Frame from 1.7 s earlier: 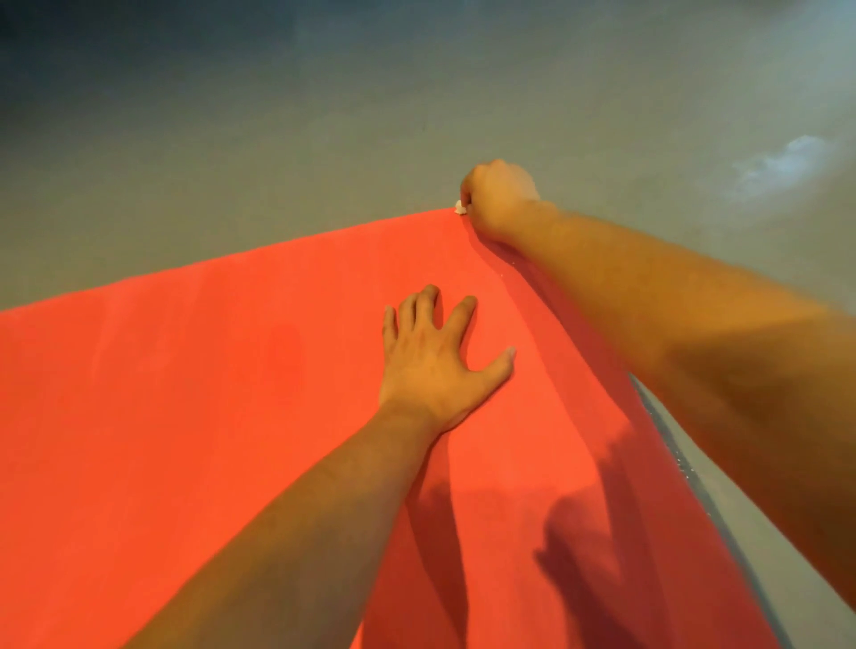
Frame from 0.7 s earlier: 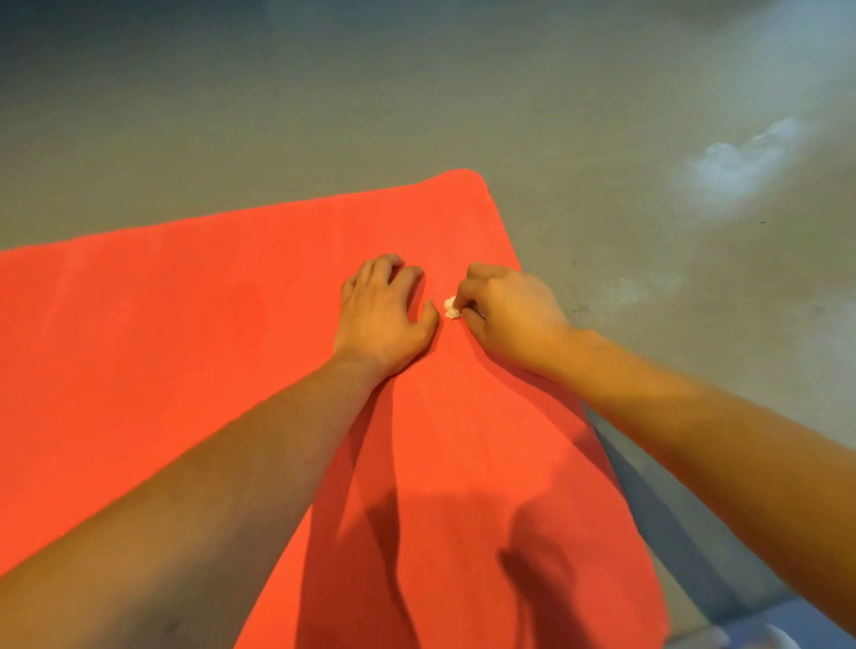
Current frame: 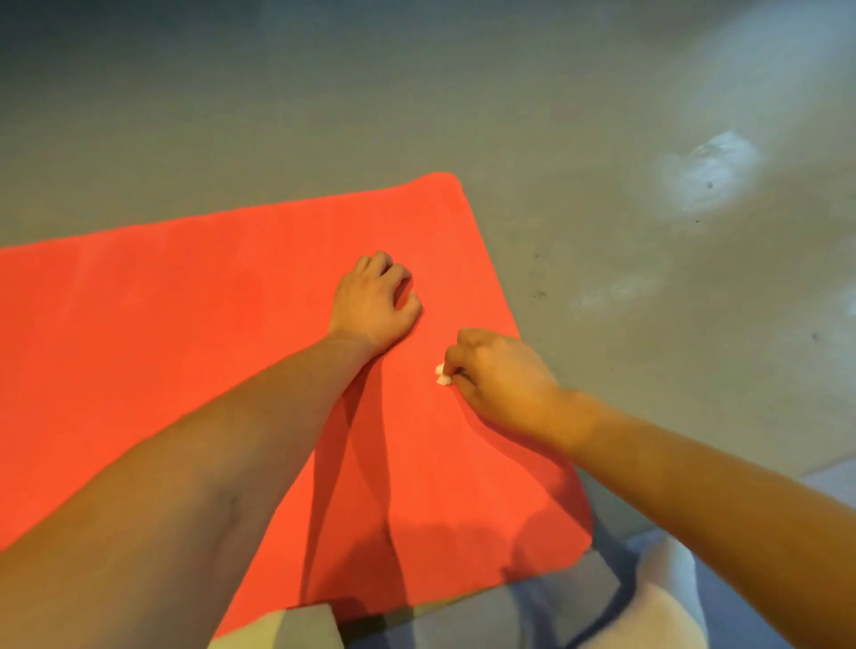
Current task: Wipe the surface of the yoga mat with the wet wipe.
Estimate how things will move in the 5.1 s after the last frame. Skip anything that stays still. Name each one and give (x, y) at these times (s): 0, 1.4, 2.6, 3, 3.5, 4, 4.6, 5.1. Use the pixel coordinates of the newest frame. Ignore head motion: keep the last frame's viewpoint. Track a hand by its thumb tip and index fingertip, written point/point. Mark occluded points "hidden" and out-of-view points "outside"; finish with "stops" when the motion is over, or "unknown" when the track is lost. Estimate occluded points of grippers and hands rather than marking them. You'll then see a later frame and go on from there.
crumpled white wet wipe: (443, 375) (509, 491) (469, 377) (436, 262) (428, 240) (424, 185) (432, 184) (446, 232)
left hand: (412, 298)/(402, 286) (455, 395)/(428, 334) (444, 295)/(414, 289) (419, 293)/(410, 259) (441, 282)/(415, 267) (456, 285)/(432, 250) stops
right hand: (457, 379)/(450, 380) (523, 494)/(518, 495) (481, 380)/(478, 382) (436, 267)/(443, 264) (444, 248)/(435, 246) (432, 187)/(435, 185) (440, 188)/(443, 185) (460, 233)/(457, 232)

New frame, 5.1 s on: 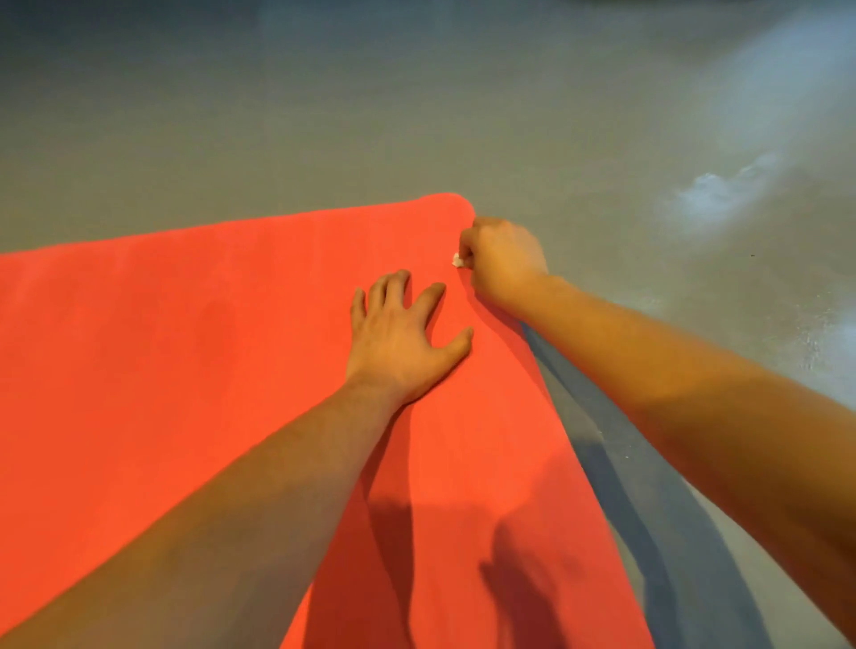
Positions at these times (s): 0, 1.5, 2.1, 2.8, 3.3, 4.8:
crumpled white wet wipe: (457, 261) (524, 500) (575, 608) (583, 563) (538, 406) (453, 216)
left hand: (466, 331)/(439, 287) (534, 519)/(451, 400) (527, 538)/(483, 412) (530, 475)/(475, 382) (516, 443)/(471, 362) (478, 337)/(462, 301)
right hand: (474, 263)/(471, 261) (547, 505)/(530, 490) (601, 620)/(586, 609) (601, 573)/(598, 573) (564, 416)/(550, 425) (456, 221)/(466, 216)

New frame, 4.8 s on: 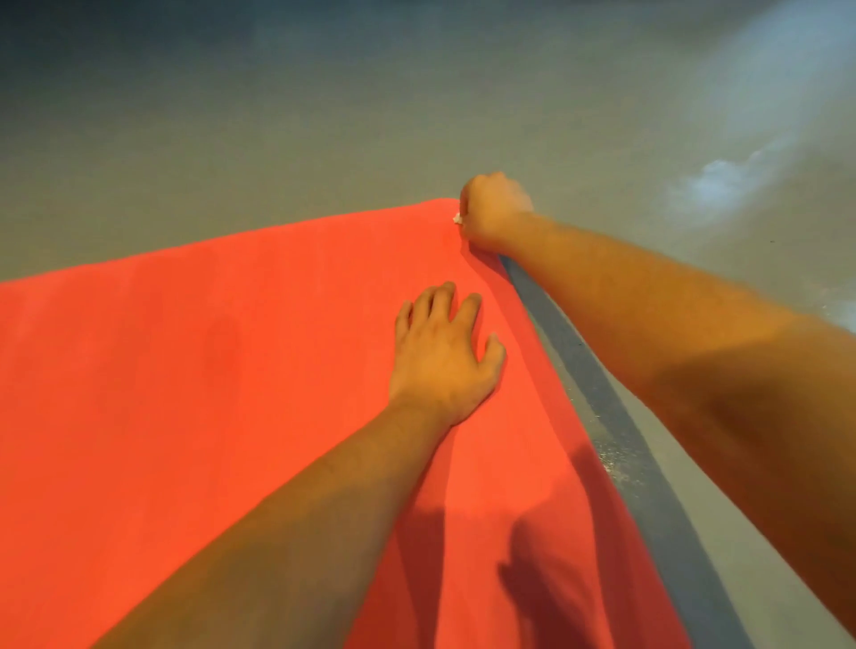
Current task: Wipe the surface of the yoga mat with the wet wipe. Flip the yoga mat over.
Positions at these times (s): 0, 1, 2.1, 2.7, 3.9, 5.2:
red yoga mat: (187, 442) (187, 442) (187, 442) (187, 442) outside outside

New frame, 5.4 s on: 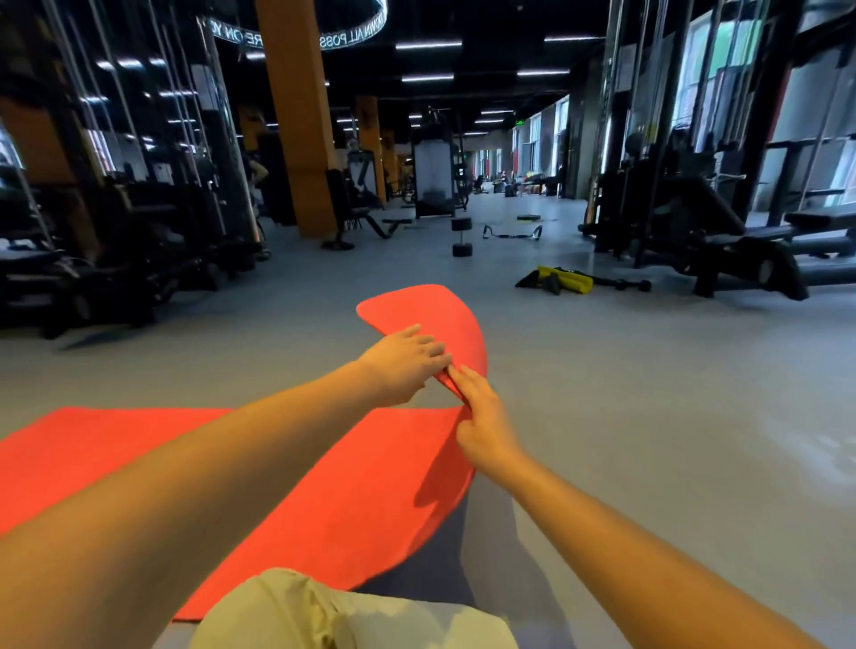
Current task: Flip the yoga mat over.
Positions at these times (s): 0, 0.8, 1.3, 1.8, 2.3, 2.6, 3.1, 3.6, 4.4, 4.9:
red yoga mat: (294, 502) (311, 505) (344, 508) (352, 493) (351, 462) (364, 467) (376, 456) (389, 423) (511, 408) (537, 393)
left hand: (417, 380)/(436, 363) (364, 367)/(385, 337) (342, 428)/(371, 401) (342, 431)/(361, 409) (390, 373)/(403, 340) (343, 399)/(360, 383) (349, 370)/(365, 347) (336, 349)/(355, 313) (420, 424)/(434, 400) (403, 406)/(407, 401)
right hand: (472, 432)/(452, 372) (448, 380)/(417, 354) (484, 399)/(465, 378) (498, 501)/(498, 456) (473, 356)/(460, 348) (482, 466)/(478, 456) (466, 379)/(454, 354) (484, 292)/(467, 277) (449, 409)/(434, 383) (435, 398)/(424, 388)

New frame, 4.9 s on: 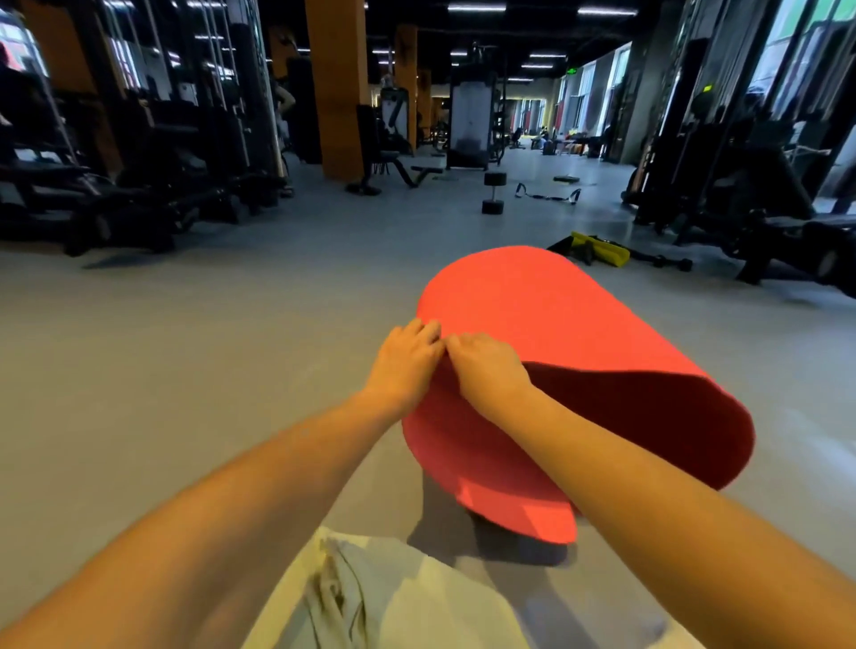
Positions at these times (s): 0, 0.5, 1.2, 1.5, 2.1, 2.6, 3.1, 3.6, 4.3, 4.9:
red yoga mat: (568, 368) (548, 381) (511, 348) (482, 389) (481, 394) (428, 399) (424, 393) (433, 390) (480, 434) (492, 405)
left hand: (425, 366)/(431, 362) (390, 381)/(392, 381) (345, 267)/(344, 272) (276, 450)/(307, 430) (373, 443)/(378, 436) (430, 476)/(425, 437) (451, 426)/(455, 403) (487, 385)/(504, 365) (523, 496)/(549, 467) (566, 420)/(570, 367)
right hand: (462, 362)/(451, 350) (462, 394)/(456, 370) (412, 321)/(391, 294) (371, 451)/(358, 445) (408, 441)/(407, 439) (501, 430)/(493, 421) (584, 413)/(569, 375) (626, 410)/(614, 394) (673, 504)/(648, 474) (651, 326)/(646, 333)

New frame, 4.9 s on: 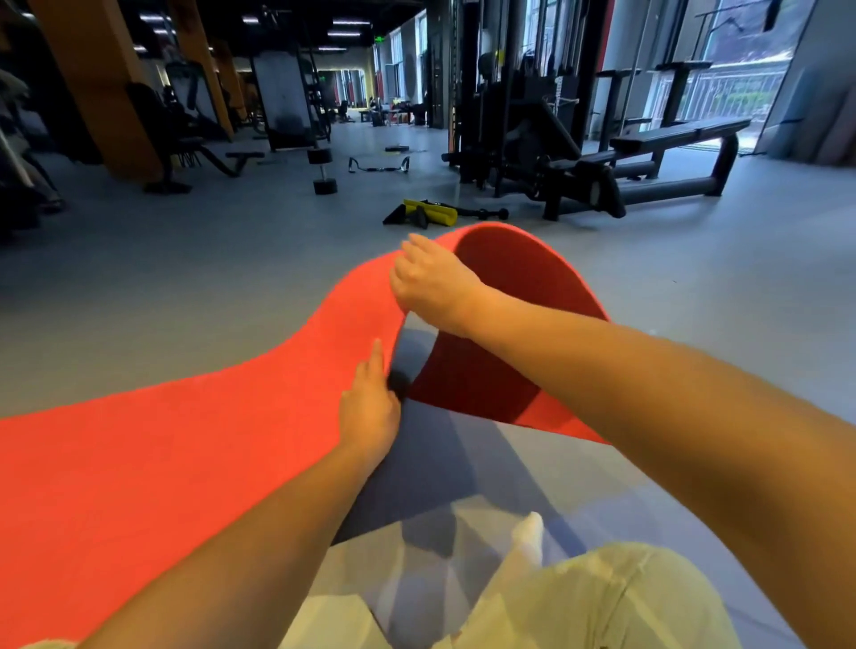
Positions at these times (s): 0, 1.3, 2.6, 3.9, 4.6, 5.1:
red yoga mat: (294, 408) (367, 428) (406, 412) (416, 431) (280, 517) (280, 517)
left hand: (382, 396)/(375, 341) (402, 513)/(409, 496) (367, 508)/(368, 495) (387, 550)/(385, 535) outside outside
right hand: (427, 284)/(427, 291) (456, 490)/(443, 489) (453, 484)/(441, 475) (462, 531)/(465, 525) outside outside

